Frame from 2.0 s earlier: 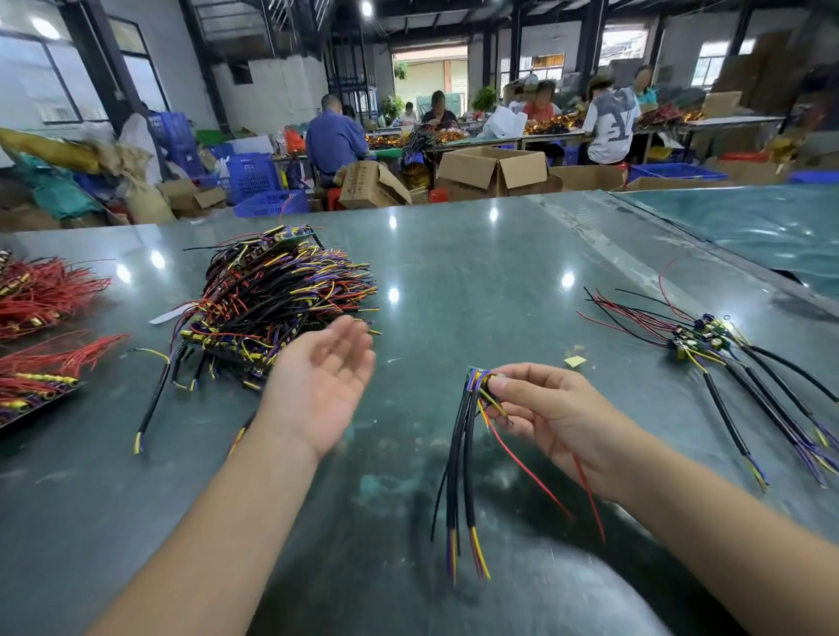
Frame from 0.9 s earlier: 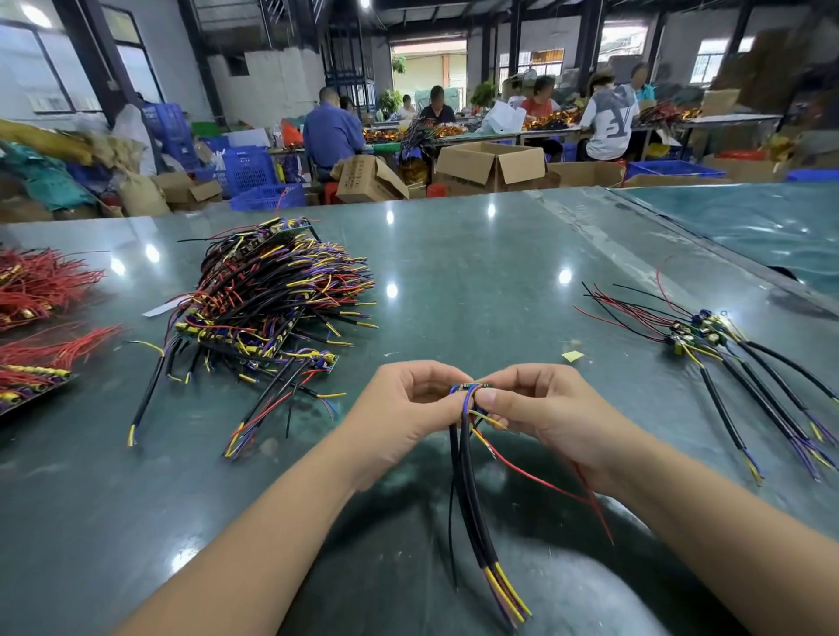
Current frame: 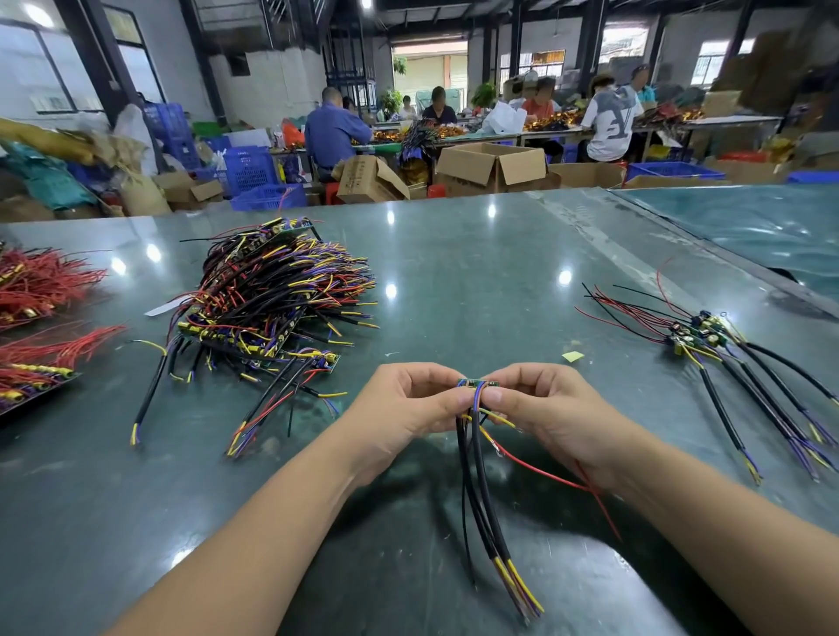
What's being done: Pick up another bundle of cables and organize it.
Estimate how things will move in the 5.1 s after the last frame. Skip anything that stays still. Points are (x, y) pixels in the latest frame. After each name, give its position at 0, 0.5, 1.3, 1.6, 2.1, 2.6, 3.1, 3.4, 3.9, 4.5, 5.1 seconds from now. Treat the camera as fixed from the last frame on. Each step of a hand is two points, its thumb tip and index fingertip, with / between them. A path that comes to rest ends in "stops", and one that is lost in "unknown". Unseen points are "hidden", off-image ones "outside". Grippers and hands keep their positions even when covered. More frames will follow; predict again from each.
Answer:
black cable with small circuit board and red/black leads: (480, 392) (488, 392) (483, 389) (481, 403) (476, 422) (486, 401) (482, 406) (477, 393) (458, 374) (455, 387) (398, 355)
black cable with small circuit board and red/black leads: (465, 388) (469, 390) (294, 371) stops
left hand: (476, 397)/(478, 394) (467, 385)/(481, 383) (456, 406)/(479, 362) (481, 427)/(492, 394) (455, 383)/(464, 391) (444, 370)/(444, 374) (439, 368)/(440, 366) (429, 362)/(426, 359) (404, 347)/(407, 340) (465, 379)/(469, 368) (396, 340)/(399, 339)
right hand: (483, 396)/(470, 397) (491, 390)/(472, 389) (491, 385)/(482, 388) (484, 391)/(473, 394) (468, 425)/(463, 423) (481, 419)/(475, 404) (483, 433)/(474, 419) (497, 402)/(478, 419) (492, 378)/(496, 417) (484, 384)/(477, 424) (500, 380)/(492, 411)

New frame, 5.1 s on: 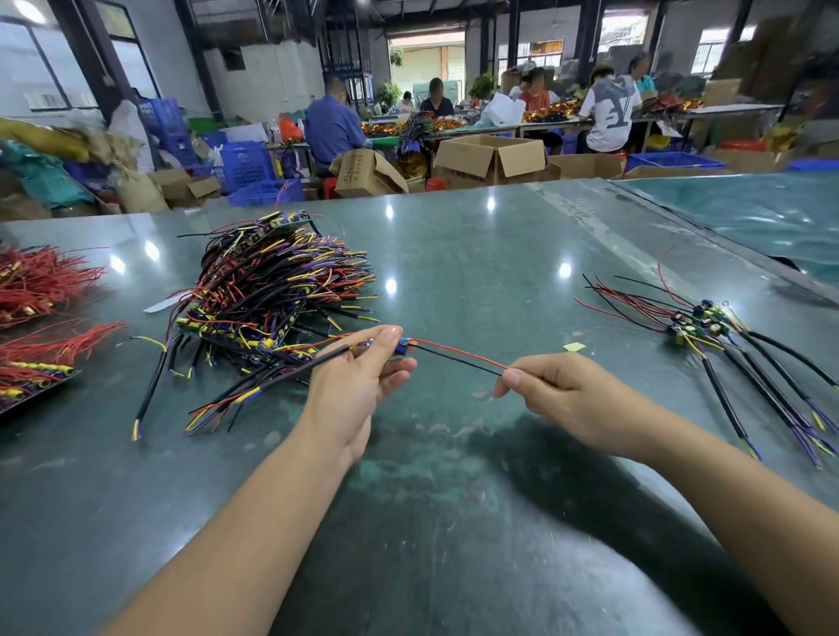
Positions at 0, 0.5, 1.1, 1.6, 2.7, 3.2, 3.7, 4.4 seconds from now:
black cable with small circuit board and red/black leads: (399, 346) (397, 346) (426, 359) (443, 369) (500, 367) (488, 380) stops
left hand: (396, 331)/(399, 330) (391, 330)/(397, 333) (420, 343)/(428, 343) (480, 395)/(474, 342) (441, 338)/(454, 354) (467, 361)/(474, 373) (466, 363)/(478, 390) (458, 351)/(484, 380)
right hand: (501, 370)/(493, 401) (510, 364)/(497, 384) (521, 394)/(510, 362) (444, 397)/(439, 358) (478, 371)/(477, 344) (481, 384)/(485, 398) (477, 391)/(483, 403) (477, 385)/(488, 408)

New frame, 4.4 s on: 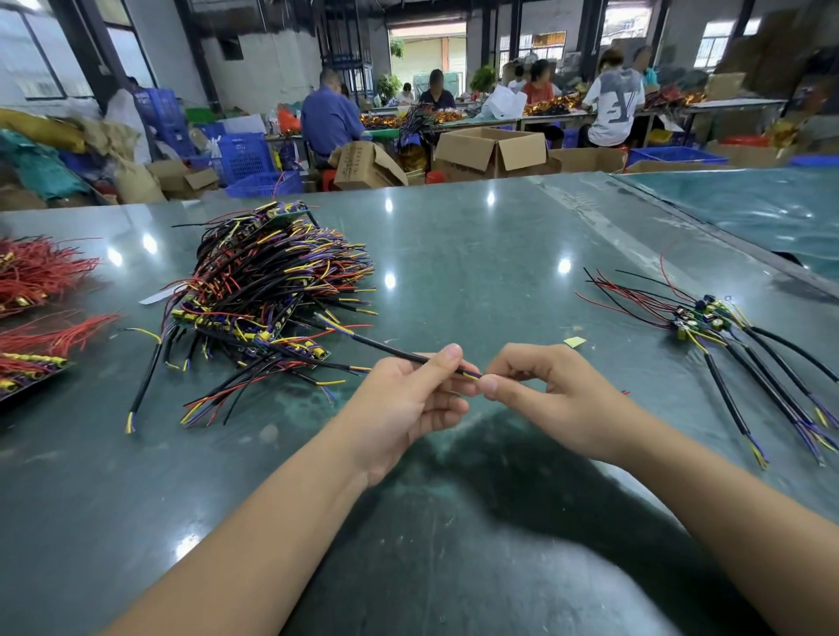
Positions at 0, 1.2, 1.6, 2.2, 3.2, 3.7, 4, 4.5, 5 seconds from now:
black cable with small circuit board and red/black leads: (485, 379) (496, 392) (498, 408) (492, 408) (514, 385) (572, 342) (622, 344) (669, 296) (656, 344)
left hand: (459, 344)/(484, 374) (358, 302)/(396, 316) (354, 300)/(399, 320) (351, 311)/(389, 334) (353, 317)/(395, 331) (371, 304)/(383, 306) (376, 319)/(384, 306) (380, 329)/(384, 308) (382, 333)/(386, 311)
right hand: (477, 378)/(489, 402) (483, 392)/(501, 413) (484, 414)/(504, 427) (480, 418)/(495, 434) (497, 394)/(484, 376) (562, 343)/(557, 343) (629, 346)/(606, 344) (665, 309)/(645, 288) (650, 348)/(624, 334)

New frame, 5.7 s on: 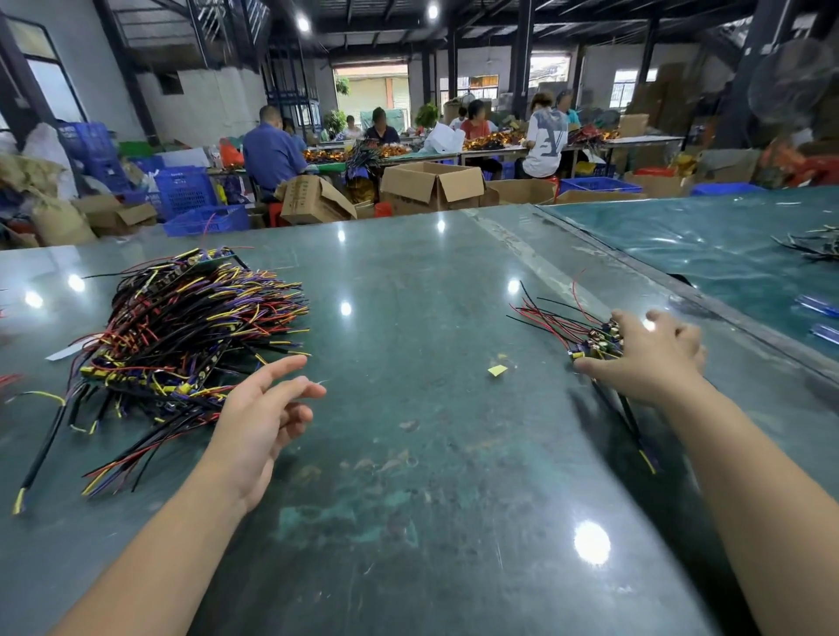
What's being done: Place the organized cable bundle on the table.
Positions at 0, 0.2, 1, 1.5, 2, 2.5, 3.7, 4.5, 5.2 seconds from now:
black cable with small circuit board and red/black leads: (210, 407) (210, 407) (210, 407) (190, 409) (153, 375) (250, 382) (295, 413) (335, 402) (356, 406)
left hand: (303, 378)/(308, 357) (305, 380)/(311, 358) (249, 368)/(256, 350) (198, 413)/(219, 372) (211, 379)/(220, 341) (340, 381)/(318, 347) (339, 375)/(340, 386) (364, 388)/(347, 384) (287, 352)/(317, 382)
right hand: (574, 358)/(609, 320) (562, 348)/(558, 321) (455, 404)/(438, 384) (450, 409)/(432, 402) (450, 413)/(430, 408) (391, 395)/(384, 385) (410, 394)/(390, 364) (407, 390)/(392, 379) (418, 387)/(408, 385)

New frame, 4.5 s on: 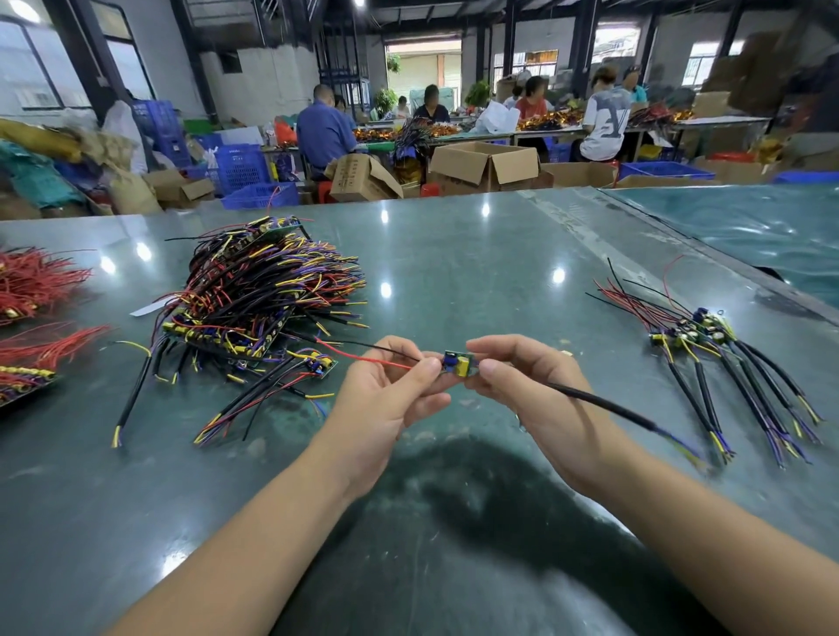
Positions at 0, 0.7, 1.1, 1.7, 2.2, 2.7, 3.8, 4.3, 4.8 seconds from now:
black cable with small circuit board and red/black leads: (458, 365) (479, 366) (476, 376) (457, 398) (496, 355) (433, 374) (440, 377) stops
left hand: (437, 362)/(419, 357) (358, 322)/(386, 353) (354, 320)/(383, 338) (319, 317)/(358, 316) (336, 307)/(377, 334) (424, 356)/(447, 361) (454, 388)/(465, 368) (458, 377)/(454, 372) (460, 379)/(461, 375)
right hand: (478, 368)/(464, 355) (489, 366)/(480, 363) (482, 375)/(473, 371) (467, 403)/(459, 398) (502, 356)/(493, 354) (492, 354)/(478, 358) (491, 363)/(506, 362) (465, 389)/(492, 387) (471, 380)/(488, 384)

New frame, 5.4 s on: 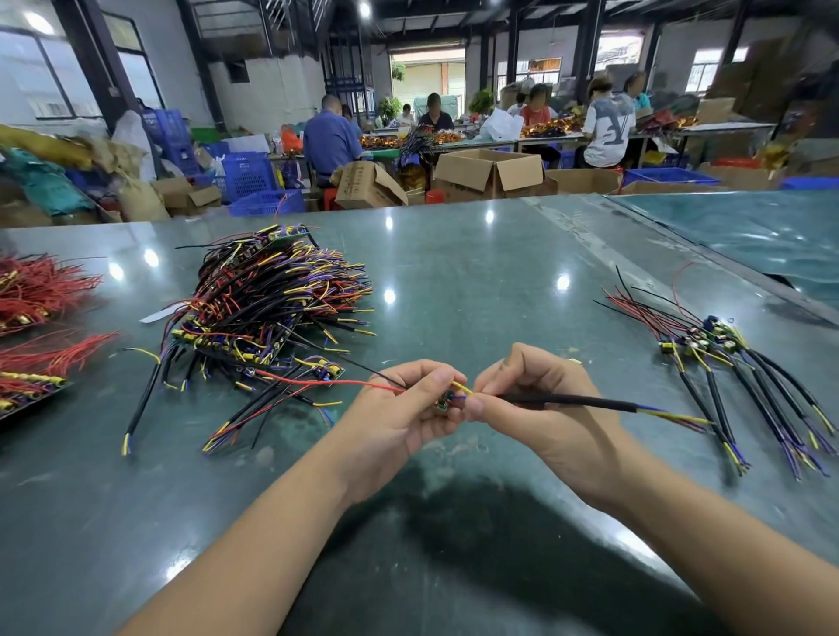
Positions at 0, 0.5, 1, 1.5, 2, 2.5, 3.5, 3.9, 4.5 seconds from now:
black cable with small circuit board and red/black leads: (447, 399) (448, 389) (456, 400) (443, 389) (400, 370) (397, 364) (383, 364) (390, 355) (398, 374)
left hand: (454, 375)/(468, 383) (460, 391)/(472, 383) (471, 391)/(474, 387) (453, 388)/(465, 383) (406, 365)/(409, 360) (397, 359)/(401, 356) (384, 360)/(389, 356) (389, 352)/(398, 344) (408, 370)/(408, 358)
right hand: (470, 409)/(495, 406) (483, 394)/(503, 397) (478, 393)/(468, 420) (487, 374)/(485, 422) (542, 332)/(539, 336) (541, 348)/(532, 359) (514, 384)/(544, 423) (548, 383)/(581, 406) (573, 381)/(599, 401)

